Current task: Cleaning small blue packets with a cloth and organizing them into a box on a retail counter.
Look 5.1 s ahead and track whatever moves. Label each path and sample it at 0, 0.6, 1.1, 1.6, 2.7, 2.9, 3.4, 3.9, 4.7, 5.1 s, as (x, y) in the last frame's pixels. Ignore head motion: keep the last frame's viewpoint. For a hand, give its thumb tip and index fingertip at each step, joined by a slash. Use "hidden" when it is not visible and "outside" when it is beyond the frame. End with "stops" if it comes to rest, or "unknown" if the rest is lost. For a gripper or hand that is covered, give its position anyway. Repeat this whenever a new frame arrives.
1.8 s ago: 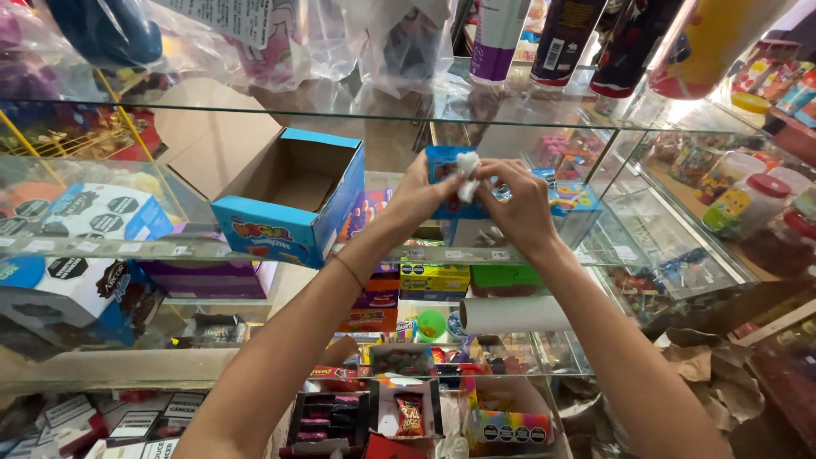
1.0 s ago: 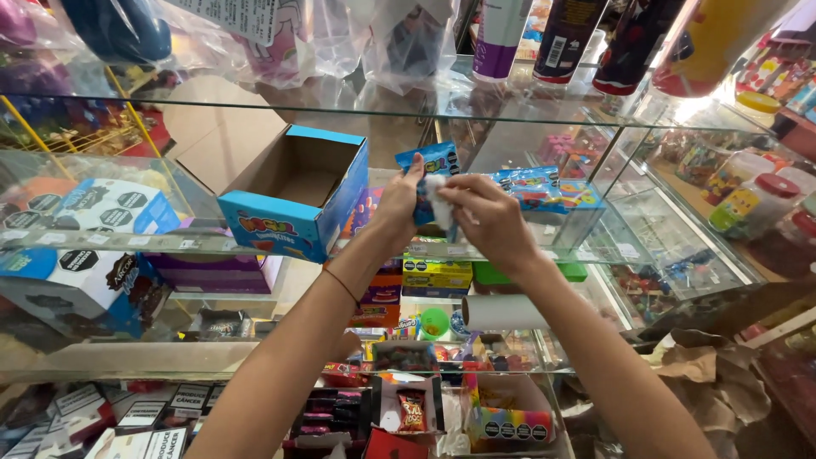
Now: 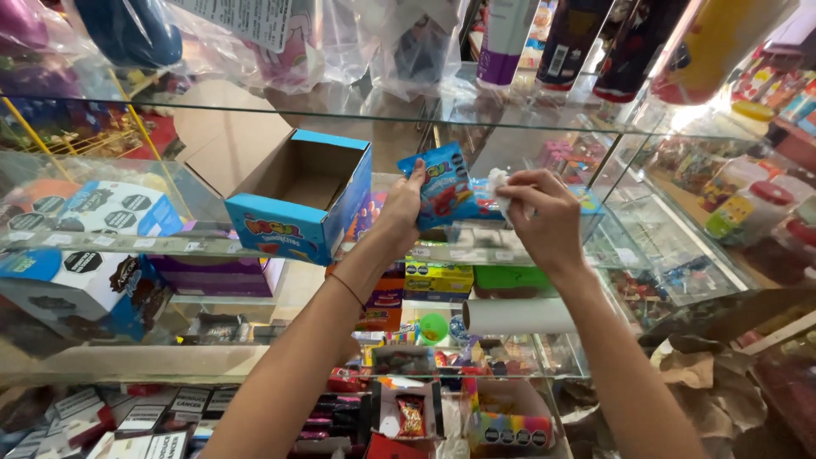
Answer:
small white cloth: (498, 187) (449, 185) (469, 181) (470, 167) (460, 184) (469, 193) (491, 214) (414, 234) (457, 217) (487, 198)
small blue candy packet: (440, 186) (441, 185) (446, 190) (446, 195) (452, 179) (470, 174) (449, 202) (434, 188) stops
left hand: (429, 152)/(434, 172) (424, 147)/(450, 176) (431, 138)/(452, 174) (424, 139)/(465, 180) (399, 149)/(459, 145) (453, 170)/(432, 140) (454, 186)/(458, 188) (423, 163)/(437, 185) (424, 168)/(441, 177) (429, 168)/(442, 179)
right hand: (512, 195)/(498, 193) (448, 202)/(447, 195) (467, 189)/(465, 177) (469, 176)/(468, 164) (454, 211)/(461, 181) (475, 206)/(479, 179) (472, 219)/(480, 197) (422, 246)/(410, 244) (465, 222)/(456, 223) (494, 206)/(486, 198)

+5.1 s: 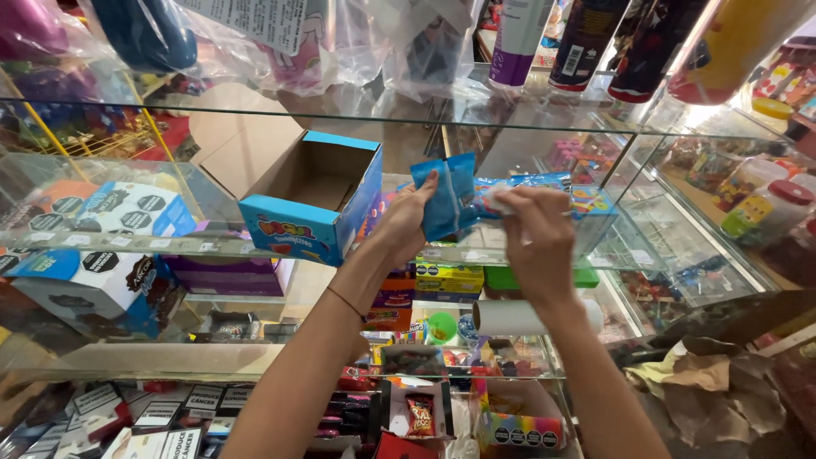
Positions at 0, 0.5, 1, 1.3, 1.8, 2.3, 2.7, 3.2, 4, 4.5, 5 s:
small white cloth: (498, 199) (444, 196) (491, 176) (473, 171) (439, 166) (471, 169) (466, 208) (500, 222) (492, 203) (412, 193) (338, 183)
small blue candy packet: (446, 195) (445, 192) (448, 195) (445, 204) (434, 214) (447, 204) (441, 202) (433, 194) (429, 170) (314, 190) (318, 205)
left hand: (439, 169)/(453, 180) (430, 165)/(451, 181) (429, 163)/(448, 175) (436, 165)/(456, 181) (432, 161)/(459, 188) (440, 165)/(459, 188) (428, 147)/(448, 168) (396, 153)/(415, 171) (405, 169)/(433, 169) (426, 207)/(430, 179) (440, 185)/(450, 186)
right hand: (505, 207)/(497, 199) (454, 201)/(444, 194) (495, 178)/(491, 176) (474, 180)/(472, 174) (442, 179)/(433, 172) (476, 180)/(467, 173) (471, 217)/(460, 211) (515, 219)/(490, 213) (447, 177)/(458, 167) (311, 199)/(311, 191) (307, 174)/(298, 183)

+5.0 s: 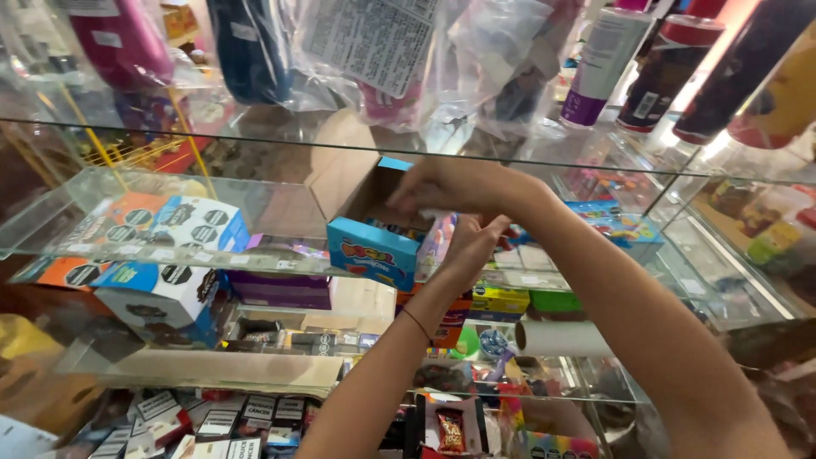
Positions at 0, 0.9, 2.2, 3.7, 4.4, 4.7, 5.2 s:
small white cloth: (431, 213) (555, 202) (500, 192) (477, 229) (531, 186) hidden hidden
small blue candy packet: (510, 233) (517, 217) (495, 218) (487, 205) (480, 205) (511, 213) (522, 203)
left hand: (512, 213)/(519, 214) (515, 231)/(492, 195) (482, 178)/(490, 193) (449, 178)/(464, 195) (437, 182)/(453, 188) (464, 173)/(487, 155) (516, 191)/(476, 162)
right hand: (405, 205)/(391, 211) (558, 214)/(550, 191) (502, 213)/(495, 177) (492, 255)/(475, 247) (540, 206)/(523, 197) (490, 233)/(498, 190) (514, 213)/(520, 199)

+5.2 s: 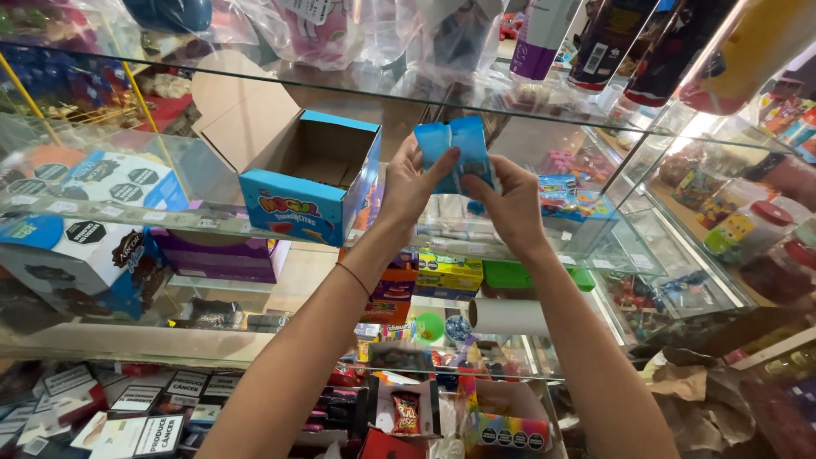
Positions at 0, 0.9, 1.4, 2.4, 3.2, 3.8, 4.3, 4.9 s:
small white cloth: hidden hidden (433, 175) (445, 150) (462, 139) (452, 155) hidden hidden
small blue candy packet: (454, 156) (428, 155) (424, 157) (456, 174) (443, 172) (417, 148) (441, 160) (309, 148)
left hand: (457, 151)/(423, 124) (418, 139)/(427, 153) (399, 136)/(428, 155) (416, 138)/(465, 157) (418, 141)/(438, 150) (372, 125)/(402, 131) (404, 136)/(429, 155) (423, 169)/(437, 184)
right hand: (458, 177)/(464, 163) (442, 196)/(423, 188) (443, 201)/(421, 190) (452, 194)/(430, 167) (464, 180)/(450, 144) (468, 177)/(445, 157) (448, 184)/(455, 175) (338, 131)/(341, 142)

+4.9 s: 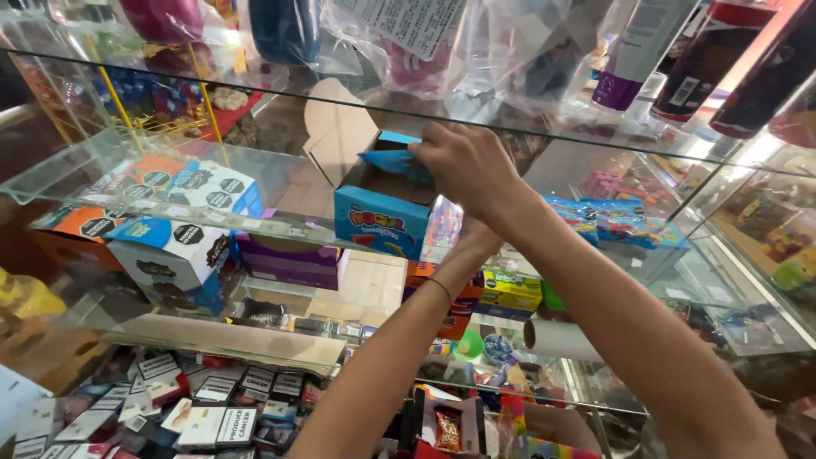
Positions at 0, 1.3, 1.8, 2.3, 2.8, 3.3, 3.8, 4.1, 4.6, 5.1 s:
small white cloth: hidden (567, 204) (530, 195) (542, 208) (547, 194) (544, 204) (546, 202) (559, 194) (544, 198) (547, 204)
small blue candy packet: (395, 162) (406, 185) stops
left hand: (490, 184)/(502, 200) (560, 199)/(547, 193) (521, 186)/(515, 161) (529, 174)/(518, 158) (557, 190)/(551, 187) (558, 207)/(530, 157) (546, 213)/(538, 160) (548, 198)/(531, 184) (555, 195)/(541, 185) (551, 208)/(550, 200)
right hand: (426, 148)/(428, 158) (585, 180)/(560, 170) (544, 201)/(549, 191) (583, 197)/(589, 188) (563, 197)/(573, 175) (574, 195)/(595, 190) (550, 201)/(554, 193) (570, 192)/(574, 187) (551, 200)/(544, 193) (599, 175)/(532, 182)

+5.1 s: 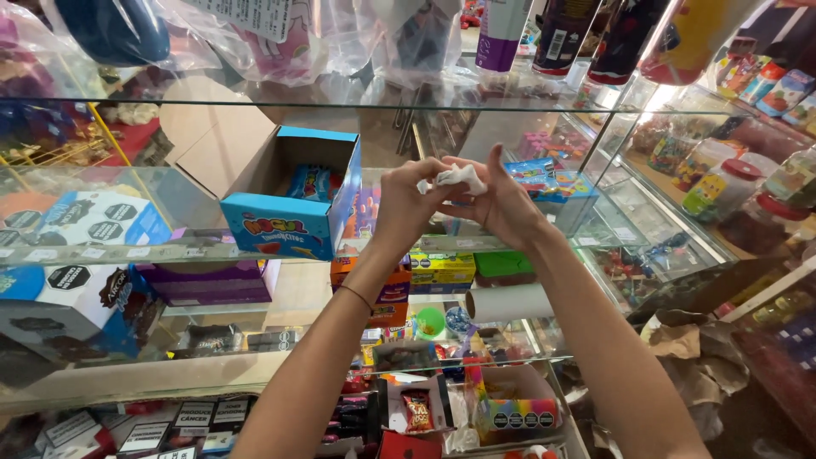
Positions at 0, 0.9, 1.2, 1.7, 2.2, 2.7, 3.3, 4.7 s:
small white cloth: (456, 181) (507, 153) (512, 153) (513, 154) (508, 148) (411, 161) (448, 160) (423, 204)
small blue candy packet: (484, 194) (484, 194) (484, 194) (452, 161) (453, 185) (455, 179) (438, 188) (432, 174)
left hand: (460, 185)/(457, 176) (440, 166)/(438, 172) (485, 166)/(453, 194) (460, 165)/(445, 159) (438, 161)/(453, 176) (383, 149)/(421, 156) (418, 142)/(445, 149) (383, 163)/(424, 171)
right hand: (500, 144)/(441, 160) (492, 156)/(506, 152) (505, 156)/(508, 144) (510, 157)/(501, 142) (510, 154)/(501, 132) (434, 191)/(414, 166) (462, 184)/(440, 151) (457, 233)/(418, 218)

